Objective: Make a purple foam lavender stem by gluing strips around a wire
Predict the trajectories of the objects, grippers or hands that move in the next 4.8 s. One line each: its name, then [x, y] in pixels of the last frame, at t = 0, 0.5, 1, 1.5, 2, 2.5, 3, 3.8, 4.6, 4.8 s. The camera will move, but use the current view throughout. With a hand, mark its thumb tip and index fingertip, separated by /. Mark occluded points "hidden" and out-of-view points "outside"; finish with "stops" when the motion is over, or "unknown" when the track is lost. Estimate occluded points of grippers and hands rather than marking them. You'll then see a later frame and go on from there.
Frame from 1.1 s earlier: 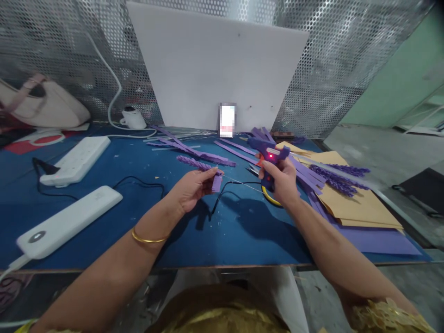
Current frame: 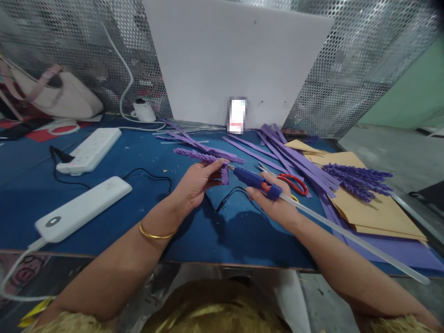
blue hot glue gun: [257, 182] [257, 183] [257, 183] [256, 183] [256, 183] [255, 185] [255, 186] [254, 186] [249, 175] [251, 174]
right hand: [245, 189]/[257, 193] [246, 191]/[256, 193] [245, 190]/[257, 194] [245, 191]/[252, 192] [244, 192]/[258, 196] [244, 193]/[255, 196] [243, 194]/[258, 199] [242, 194]/[258, 199] [247, 181]/[248, 181] [251, 183]/[254, 180]

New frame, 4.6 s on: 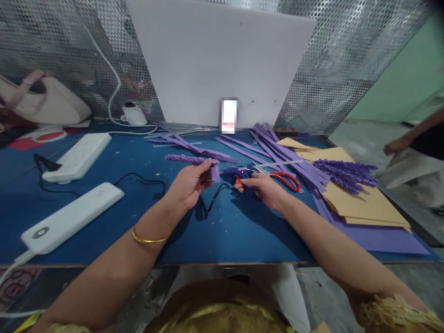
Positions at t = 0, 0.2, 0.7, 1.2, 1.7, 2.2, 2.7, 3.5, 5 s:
purple foam lavender stem on a wire: [206, 161] [208, 164] [233, 188] [237, 184] [241, 181] [241, 184] [242, 184] [239, 181] [245, 175]
left hand: [216, 158]/[217, 162] [220, 161]/[221, 165] [251, 199]/[248, 207] [250, 195]/[245, 201] [249, 200]/[241, 207] [248, 207]/[241, 211] [248, 206]/[239, 211] [249, 206]/[247, 205] [247, 190]/[247, 201]
right hand: [240, 181]/[241, 181] [244, 182]/[247, 179] [236, 191]/[229, 187] [239, 189]/[235, 183] [243, 184]/[238, 182] [242, 194]/[239, 195] [236, 198]/[244, 196] [237, 187]/[241, 191] [243, 185]/[242, 182]

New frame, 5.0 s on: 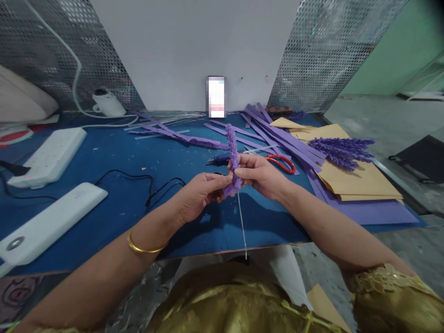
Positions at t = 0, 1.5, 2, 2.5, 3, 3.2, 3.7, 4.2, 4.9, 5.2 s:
purple foam lavender stem on a wire: [234, 162] [233, 163] [209, 155] [203, 152] [203, 153] [202, 154] [201, 153] [210, 162] [212, 165] [212, 165]
left hand: [237, 178]/[239, 189] [240, 188]/[235, 192] [220, 167]/[215, 168] [217, 161]/[214, 160] [222, 161]/[218, 162] [221, 163]/[215, 165] [217, 156]/[220, 160] [225, 167]/[224, 168] [228, 174]/[225, 173] [228, 174]/[224, 171]
right hand: [232, 172]/[232, 170] [224, 175]/[238, 173] [222, 176]/[228, 183] [223, 184]/[229, 192] [225, 184]/[228, 191] [224, 184]/[228, 191] [225, 179]/[227, 184] [228, 179]/[231, 178] [225, 181]/[227, 183] [227, 178]/[226, 182]

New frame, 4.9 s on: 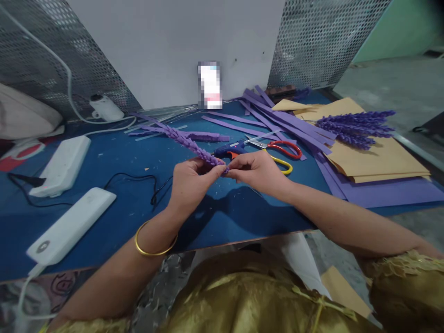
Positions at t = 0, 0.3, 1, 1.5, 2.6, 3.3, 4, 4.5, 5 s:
purple foam lavender stem on a wire: [210, 159] [210, 159] [213, 161] [202, 151] [194, 148] [186, 146] [173, 145] [176, 145] [177, 145]
blue hot glue gun: [232, 149] [232, 149] [232, 149] [232, 149] [239, 150] [244, 131] [253, 139] [231, 162] [230, 162]
left hand: [226, 166]/[225, 166] [226, 166]/[223, 163] [232, 171]/[224, 170] [216, 152]/[213, 155] [209, 149]/[209, 153] [204, 145]/[205, 151] [189, 138]/[189, 143] [192, 138]/[191, 145] [193, 140]/[193, 146]
right hand: [225, 174]/[228, 176] [226, 171]/[226, 175] [228, 174]/[229, 179] [231, 171]/[234, 178] [242, 144]/[250, 152] [251, 135]/[253, 143] [241, 153]/[240, 152] [225, 173]/[234, 174] [225, 173]/[236, 174]

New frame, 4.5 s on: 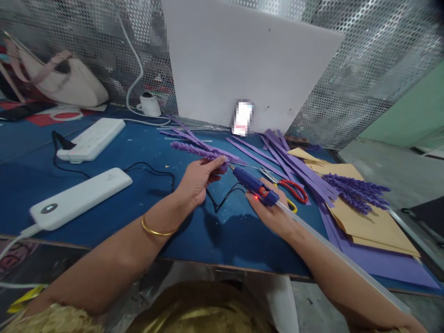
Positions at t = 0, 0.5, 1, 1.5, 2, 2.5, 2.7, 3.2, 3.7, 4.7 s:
purple foam lavender stem on a wire: [214, 156] [215, 157] [214, 156] [213, 156] [212, 155] [211, 154] [210, 154] [204, 154] [211, 158] [248, 145]
blue hot glue gun: [255, 186] [255, 186] [254, 185] [253, 187] [252, 189] [252, 189] [252, 189] [266, 174] [251, 177] [257, 174]
left hand: [230, 156]/[223, 160] [231, 157]/[225, 162] [231, 157]/[224, 161] [231, 157]/[223, 160] [229, 156]/[223, 160] [228, 155]/[220, 158] [225, 154]/[218, 157] [219, 152]/[209, 158] [227, 158]/[219, 161] [268, 158]/[258, 163]
right hand: [247, 193]/[253, 197] [247, 194]/[255, 198] [246, 194]/[258, 199] [245, 195]/[257, 200] [244, 197]/[258, 200] [243, 198]/[257, 201] [244, 197]/[257, 201] [262, 170]/[255, 178] [251, 182]/[252, 174] [252, 146]/[240, 147]

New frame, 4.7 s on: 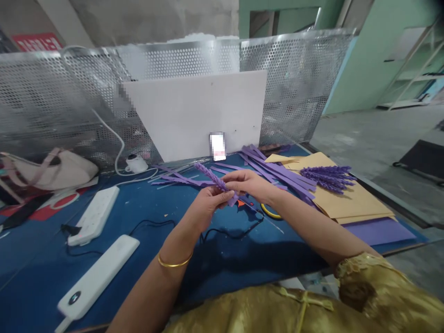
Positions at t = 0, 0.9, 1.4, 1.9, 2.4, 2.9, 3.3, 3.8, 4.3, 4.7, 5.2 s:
purple foam lavender stem on a wire: [221, 185] [223, 185] [227, 177] stops
left hand: [238, 192]/[234, 196] [233, 191]/[233, 195] [228, 189]/[231, 196] [231, 194]/[233, 200] [231, 195]/[232, 203] [232, 198]/[234, 203] [233, 195]/[234, 200] [231, 190]/[234, 195] [234, 195]/[233, 198] stops
right hand: [224, 186]/[217, 186] [225, 189]/[222, 189] [228, 180]/[223, 180] [226, 184]/[227, 184] [223, 189]/[235, 183] [223, 191]/[234, 186] [222, 189]/[232, 184] [223, 185]/[230, 181] [224, 190]/[230, 183] [223, 190]/[231, 184] [222, 186]/[224, 184]

